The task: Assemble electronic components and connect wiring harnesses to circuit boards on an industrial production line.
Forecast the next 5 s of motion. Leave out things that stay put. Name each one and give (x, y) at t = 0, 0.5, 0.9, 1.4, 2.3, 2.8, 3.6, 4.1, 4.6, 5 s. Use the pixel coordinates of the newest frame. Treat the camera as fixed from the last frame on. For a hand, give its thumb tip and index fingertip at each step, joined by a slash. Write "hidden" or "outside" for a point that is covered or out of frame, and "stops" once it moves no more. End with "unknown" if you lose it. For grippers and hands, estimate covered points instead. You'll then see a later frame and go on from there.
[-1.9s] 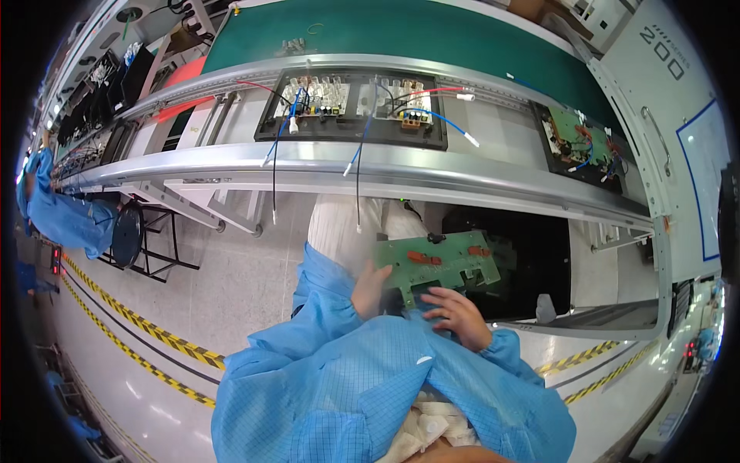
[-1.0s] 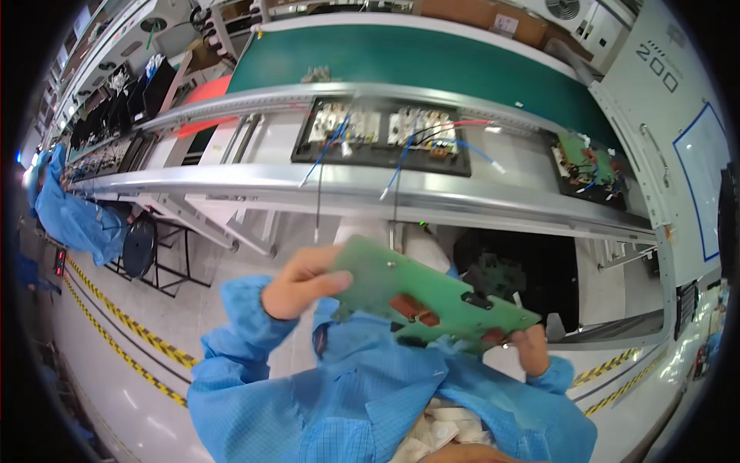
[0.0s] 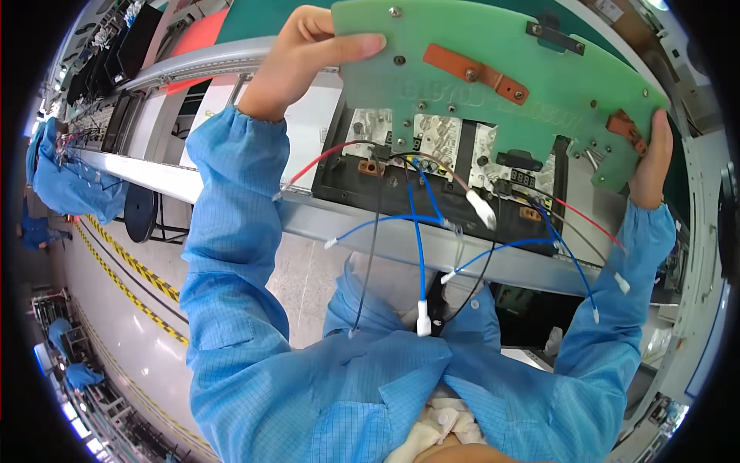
green fixture plate with orange clamps: (509, 87) (506, 150) (490, 142) (488, 149) (491, 144) (484, 149) (487, 163) (497, 160) (499, 151) (507, 156)
left hand: (359, 44)/(368, 48) (391, 103)/(392, 115) (385, 83)/(388, 98) (404, 63)/(407, 74) (384, 66)/(384, 72) (373, 65)/(374, 67) (385, 77)/(384, 78) (404, 77)/(402, 78) (419, 71)/(414, 74) (443, 79)/(437, 70)
right hand: (658, 108)/(635, 94) (650, 156)/(627, 141) (627, 142)/(602, 135) (609, 147)/(587, 137) (596, 135)/(577, 117) (583, 131)/(570, 112) (581, 160)/(565, 143) (589, 152)/(574, 148) (585, 144)/(566, 130) (589, 147)/(569, 134)

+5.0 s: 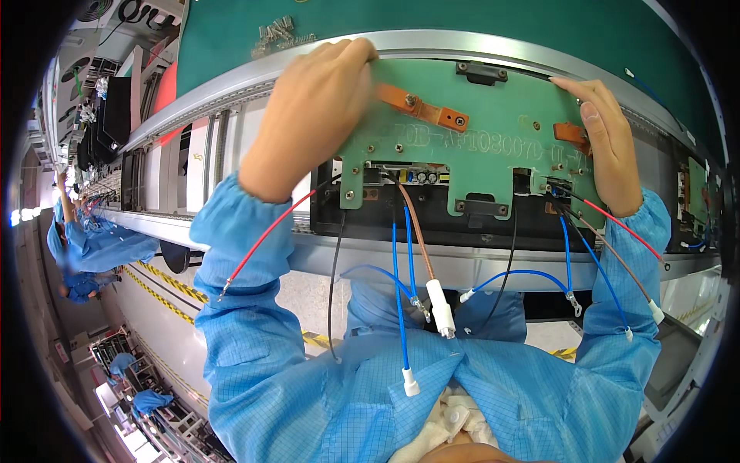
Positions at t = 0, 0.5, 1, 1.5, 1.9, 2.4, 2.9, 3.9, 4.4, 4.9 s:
green fixture plate with orange clamps: (476, 137) (458, 162) (463, 168) (462, 167) (460, 166) (478, 159) (477, 168) (484, 168) (504, 138) (513, 122)
left hand: (371, 67)/(364, 57) (343, 87)/(346, 89) (343, 87)/(348, 89) (341, 85)/(341, 87) (339, 86)/(332, 90) (369, 74)/(364, 76) (377, 76)/(371, 76) (390, 78)/(382, 84) (422, 61)/(413, 65) (423, 43)/(418, 51)
right hand: (588, 103)/(562, 86) (582, 126)/(557, 100) (588, 131)/(567, 105) (581, 128)/(554, 107) (576, 129)/(551, 104) (588, 127)/(564, 105) (598, 131)/(568, 106) (604, 136)/(577, 107) (608, 108)/(581, 93) (615, 94)/(583, 80)

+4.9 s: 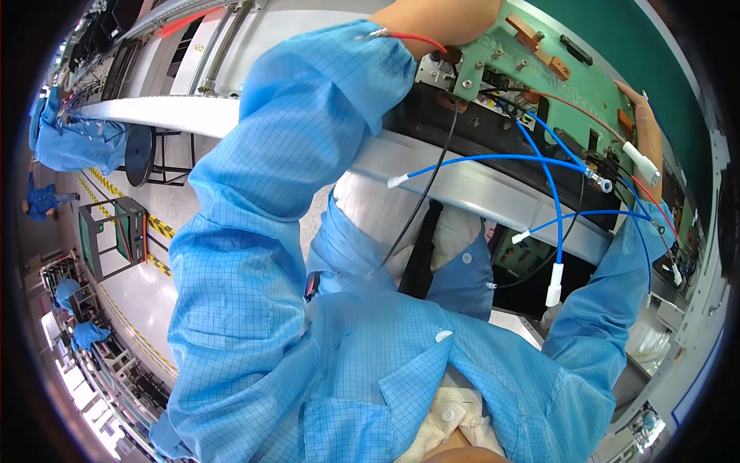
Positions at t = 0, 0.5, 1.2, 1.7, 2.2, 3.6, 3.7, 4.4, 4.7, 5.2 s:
green fixture plate with orange clamps: (549, 90) (553, 91) (548, 88) (548, 106) (540, 100) (448, 41) (458, 45) (476, 56) stops
bundle of colored wires: (634, 208) (634, 208) (634, 208) (634, 208) (634, 208) (634, 208) (634, 208) (543, 131) (553, 119) (545, 63)
left hand: outside outside outside (492, 15)/(495, 7) (484, 25)/(497, 9) (185, 310)/(196, 299) (234, 297)/(249, 284) (467, 182)/(472, 70) (496, 116)/(493, 58) (511, 74)/(510, 44)
right hand: (642, 102)/(613, 86) (629, 105)/(617, 87) (624, 101)/(613, 83) (615, 115)/(603, 95) (602, 116)/(596, 92) (535, 43)/(526, 38) (534, 40)/(524, 34) (553, 136)/(552, 88) (510, 135)/(519, 86) (515, 67)/(515, 49)

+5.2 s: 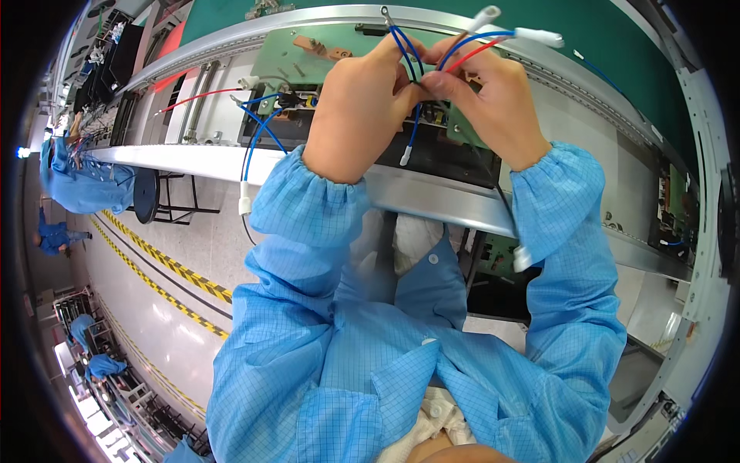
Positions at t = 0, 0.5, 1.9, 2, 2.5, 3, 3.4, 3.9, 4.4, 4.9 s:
bundle of colored wires: (437, 67) (420, 89) (489, 114) (490, 104) (483, 83) (476, 86) (479, 81) (468, 92) (458, 110) (479, 100)
left hand: (424, 86)/(417, 58) (388, 108)/(404, 99) (466, 138)/(441, 133) (467, 134)/(439, 137) (467, 139)/(450, 153) (468, 130)/(449, 141) (449, 137)/(449, 141) (449, 143)/(450, 147) (449, 152)/(448, 155) (464, 154)/(461, 162)
right hand: (430, 79)/(430, 61) (409, 110)/(417, 101) (455, 125)/(463, 121) (463, 118)/(466, 115) (483, 80)/(490, 98) (473, 70)/(473, 71) (472, 61)/(485, 48) (463, 73)/(459, 53) (455, 71)/(457, 68) (492, 81)/(481, 77)

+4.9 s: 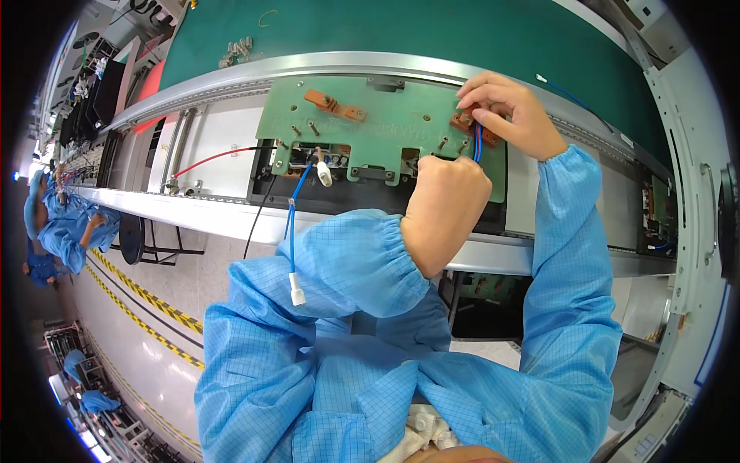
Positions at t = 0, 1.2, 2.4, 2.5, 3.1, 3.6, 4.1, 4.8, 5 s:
bundle of colored wires: (478, 139) (586, 186) stops
bundle of colored wires: (301, 179) (301, 179) (471, 139) (469, 129) (468, 129) (464, 135) (475, 143) (463, 129) (459, 127)
left hand: (456, 184)/(454, 192) (456, 309)/(490, 291) (408, 139)/(410, 130) (414, 133)/(413, 124) (425, 124)/(410, 115) (444, 144)/(444, 134) (440, 159)/(437, 153) (444, 170)/(426, 159) (439, 171)/(420, 162)
right hand: (478, 111)/(467, 109) (584, 122)/(577, 112) (464, 138)/(460, 133) (461, 132)/(459, 127) (453, 133)/(448, 131) (454, 138)/(455, 131) (459, 142)/(459, 151) (460, 115)/(463, 119) (460, 116)/(466, 119)

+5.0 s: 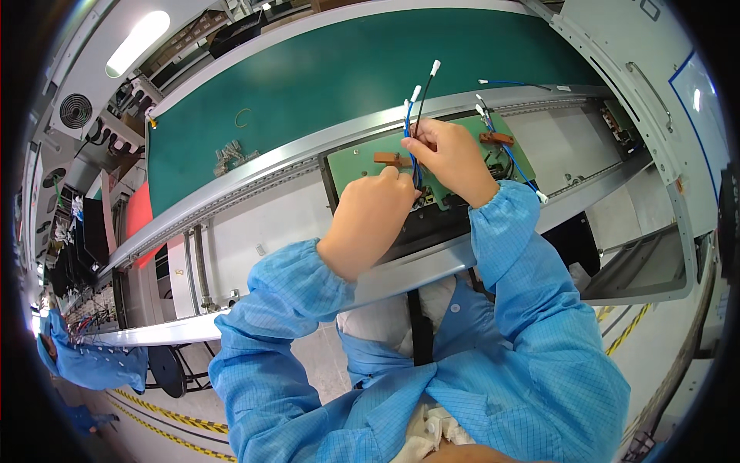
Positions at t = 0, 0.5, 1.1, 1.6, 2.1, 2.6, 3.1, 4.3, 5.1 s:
bundle of colored wires: (413, 150) (410, 151) (429, 153) (430, 148) (441, 152) (450, 151) (455, 155) (445, 141) (448, 139)
left hand: (415, 197)/(395, 196) (421, 224)/(412, 189) (434, 225)/(438, 190) (429, 216)/(438, 178) (439, 209)/(444, 174) (446, 206)/(452, 172) (448, 205)/(461, 168) (424, 174)/(424, 168) (419, 186)/(411, 181)
right hand: (410, 141)/(416, 140) (406, 150)/(414, 149) (420, 146)/(433, 143) (426, 141)/(438, 125) (428, 136)/(436, 128) (436, 126)/(433, 124) (440, 128)/(446, 126) (425, 93)/(425, 86) (430, 93)/(427, 81)

